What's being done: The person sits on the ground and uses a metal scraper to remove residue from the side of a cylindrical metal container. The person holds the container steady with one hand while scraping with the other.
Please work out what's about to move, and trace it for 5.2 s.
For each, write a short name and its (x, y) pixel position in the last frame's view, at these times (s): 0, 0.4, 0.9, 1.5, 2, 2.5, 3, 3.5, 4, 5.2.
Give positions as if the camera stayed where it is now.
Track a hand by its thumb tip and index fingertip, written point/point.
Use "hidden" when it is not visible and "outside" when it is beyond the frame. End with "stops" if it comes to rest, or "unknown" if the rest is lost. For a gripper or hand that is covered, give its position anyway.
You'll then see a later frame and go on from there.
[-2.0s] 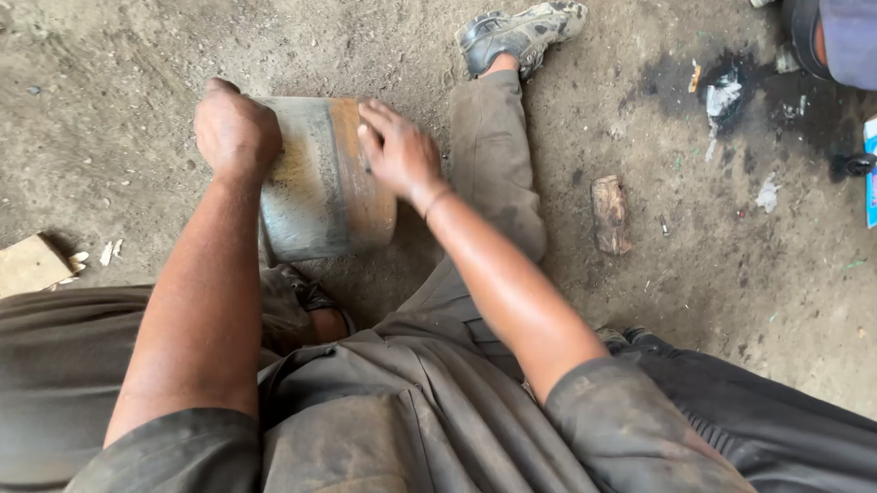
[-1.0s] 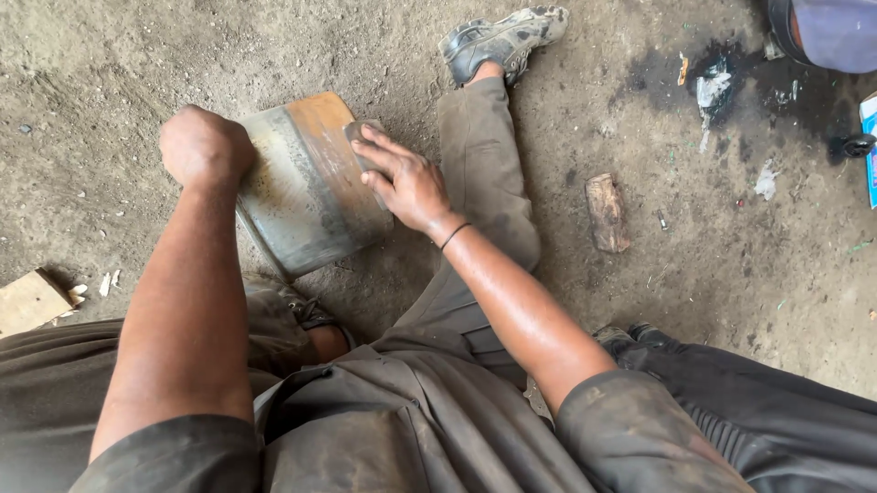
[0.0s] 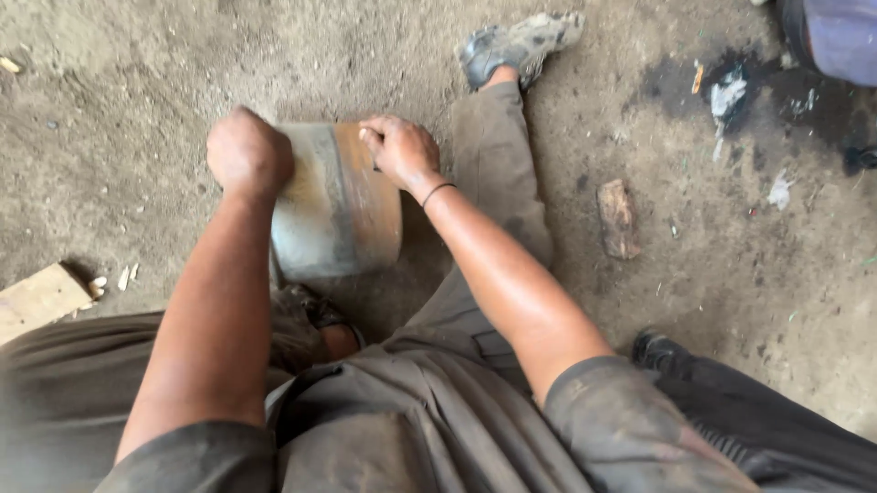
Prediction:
rusty cylindrical metal container: (330, 200) (327, 193) (331, 190) (327, 196) (331, 194) (332, 187) (331, 189) (329, 189) (336, 185) (333, 175)
flat metal scraper: (373, 145) (380, 146) (381, 140) (381, 150) (382, 140) (388, 139) (390, 144) (401, 176) (392, 149) (401, 186)
left hand: (256, 127)/(249, 128) (261, 131)/(253, 139) (259, 124)/(247, 133) (263, 129)/(249, 133) (264, 128)/(254, 140) (266, 124)/(254, 137) (266, 123)/(256, 140) (267, 116)/(252, 129) (326, 121)/(301, 119) (326, 100)/(316, 117)
right hand: (362, 130)/(362, 122) (376, 166)/(375, 150) (379, 159)/(376, 143) (372, 138)/(371, 127) (374, 148)/(373, 136) (379, 154)/(379, 145) (382, 158)/(381, 145) (391, 201)/(390, 189) (387, 165)/(383, 146) (385, 193)/(380, 178)

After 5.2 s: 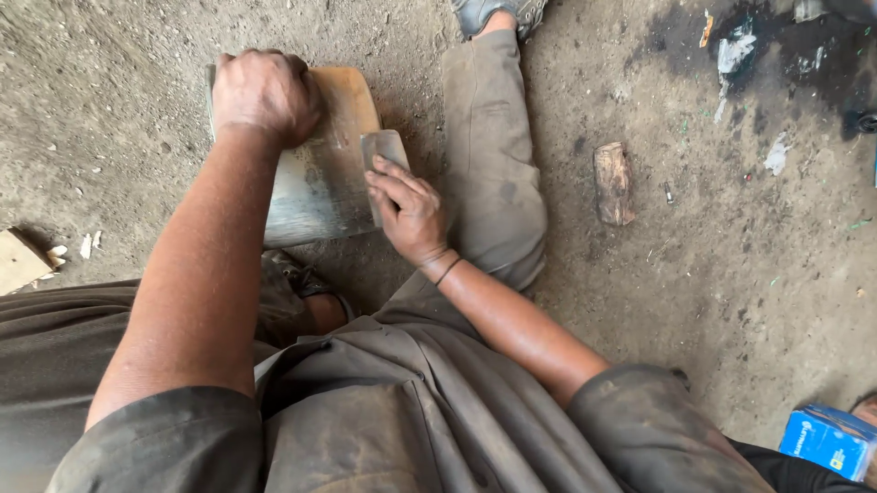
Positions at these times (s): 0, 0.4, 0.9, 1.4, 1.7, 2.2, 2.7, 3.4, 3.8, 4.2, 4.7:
rusty cylindrical metal container: (314, 155) (326, 157) (320, 154) (315, 158) (311, 160) (314, 162) (319, 161) (323, 160) (316, 165) (320, 172) (325, 165)
flat metal scraper: (386, 167) (374, 115) (370, 112) (374, 130) (396, 162) (389, 173) (400, 179) (389, 123) (396, 168) (398, 153) (397, 150)
left hand: (303, 71)/(293, 91) (297, 73)/(287, 84) (264, 101)/(210, 77) (281, 91)/(227, 92) (289, 86)/(234, 94) (281, 77)/(235, 83) (281, 77)/(234, 108) (273, 81)/(238, 92) (282, 84)/(243, 93) (273, 82)/(243, 101) (260, 76)/(239, 92)
right hand: (370, 174)/(364, 158) (366, 119)/(363, 112) (365, 119)/(370, 72) (368, 129)/(370, 92) (379, 156)/(379, 134) (373, 176)/(375, 155) (380, 179)/(382, 160) (376, 120)/(381, 109) (379, 165)/(383, 149) (383, 144)/(388, 132) (381, 145)/(388, 127)

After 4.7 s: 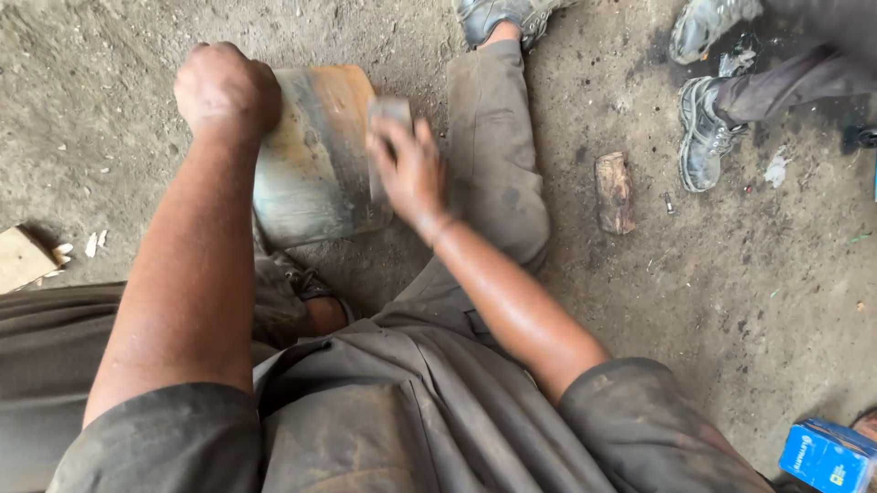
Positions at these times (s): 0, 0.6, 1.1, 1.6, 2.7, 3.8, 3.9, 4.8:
flat metal scraper: (388, 141) (383, 162) (372, 133) (371, 123) (357, 114) (352, 114) (369, 174) (365, 111)
left hand: (250, 62)/(227, 78) (251, 73)/(233, 101) (254, 83)/(241, 91) (248, 83)/(240, 81) (258, 82)/(237, 76) (251, 85)/(246, 93) (253, 84)/(249, 90) (253, 93)/(244, 105)
right hand: (371, 135)/(379, 118) (366, 157)/(370, 138) (354, 132)/(361, 122) (354, 115)/(362, 108) (339, 109)/(348, 109) (335, 108)/(344, 112) (353, 169)/(355, 153) (347, 89)/(354, 97)

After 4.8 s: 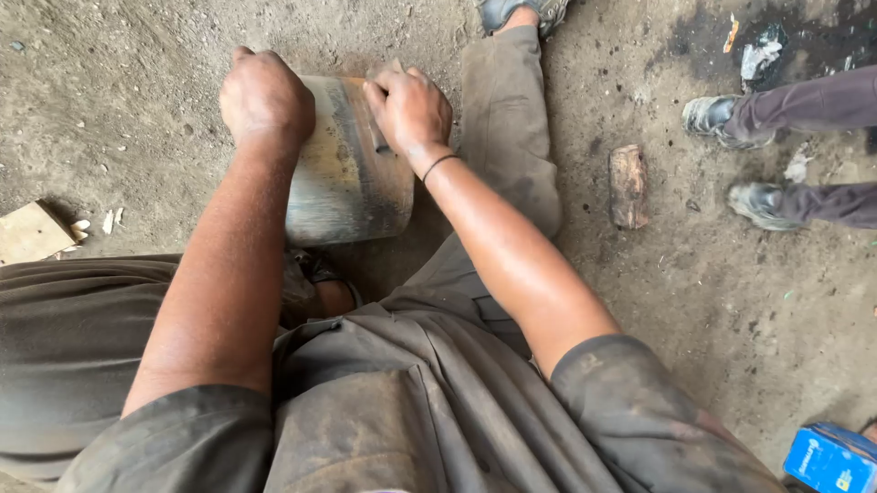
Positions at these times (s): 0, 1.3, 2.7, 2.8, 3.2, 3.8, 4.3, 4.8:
flat metal scraper: (382, 105) (398, 184) (397, 104) (412, 135) (401, 101) (408, 111) (398, 65) (443, 73)
left hand: (273, 87)/(264, 98) (267, 86)/(256, 91) (269, 80)/(266, 92) (269, 81)/(254, 84) (273, 82)/(258, 83) (272, 78)/(266, 90) (273, 84)/(267, 77) (268, 73)/(264, 65)
right hand: (365, 84)/(372, 92) (381, 181)/(383, 167) (382, 85)/(386, 85) (397, 132)/(401, 123) (385, 81)/(389, 79) (394, 107)/(401, 105) (393, 26)/(391, 20) (450, 64)/(443, 55)

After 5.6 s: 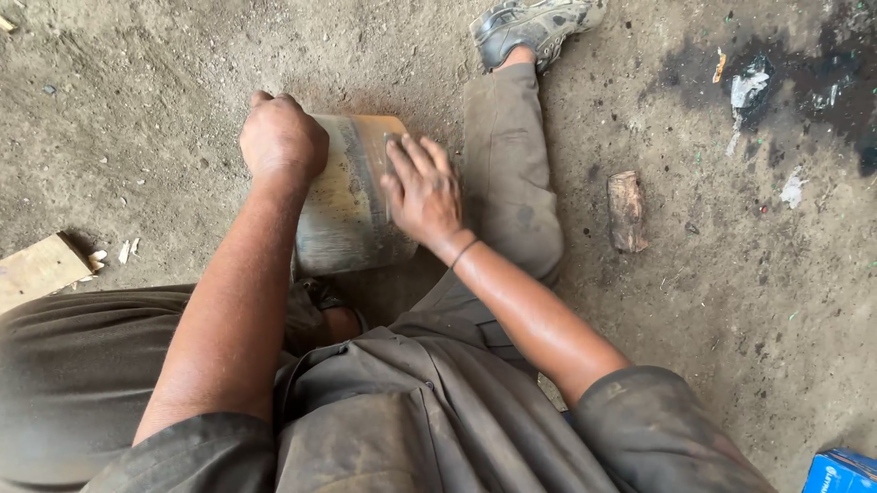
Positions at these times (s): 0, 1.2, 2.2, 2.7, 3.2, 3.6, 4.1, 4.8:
flat metal scraper: hidden hidden (412, 183) (401, 191) (405, 204) (377, 161) (367, 152) (396, 201)
left hand: (296, 127)/(282, 121) (295, 123)/(285, 115) (293, 118)/(290, 117) (294, 116)/(287, 115) (293, 117)/(288, 123) (290, 110)/(282, 111) (293, 111)/(282, 111) (293, 117)/(287, 112)
right hand: (391, 174)/(395, 142) (385, 199)/(390, 156) (410, 228)/(396, 169) (408, 234)/(388, 176) (412, 251)/(394, 198) (386, 199)/(371, 136) (366, 184)/(351, 122) (390, 239)/(384, 193)

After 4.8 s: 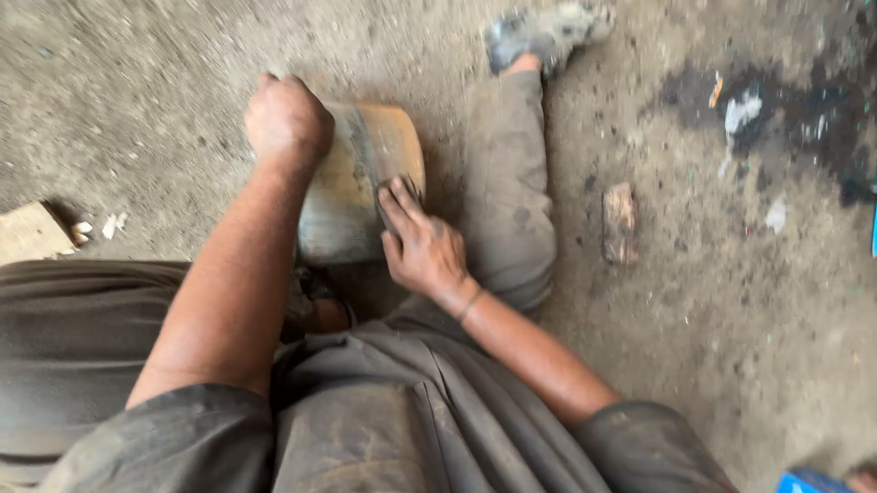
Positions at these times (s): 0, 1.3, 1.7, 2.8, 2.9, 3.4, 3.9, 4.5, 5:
flat metal scraper: (396, 200) (383, 156) hidden hidden hidden hidden hidden (407, 154) (413, 149)
left hand: (300, 106)/(295, 101) (304, 115)/(298, 106) (307, 121)/(304, 115) (311, 123)/(306, 113) (312, 117)/(309, 109) (310, 113)/(310, 107) (305, 111)/(303, 100) (303, 108)/(296, 101) (296, 108)/(291, 106)
right hand: (387, 237)/(385, 191) (365, 116)/(362, 101) (375, 144)/(375, 118) (382, 138)/(387, 117) (381, 118)/(384, 107) (375, 118)/(374, 92) (385, 129)/(385, 101) (400, 125)/(398, 100) (407, 133)/(403, 106)

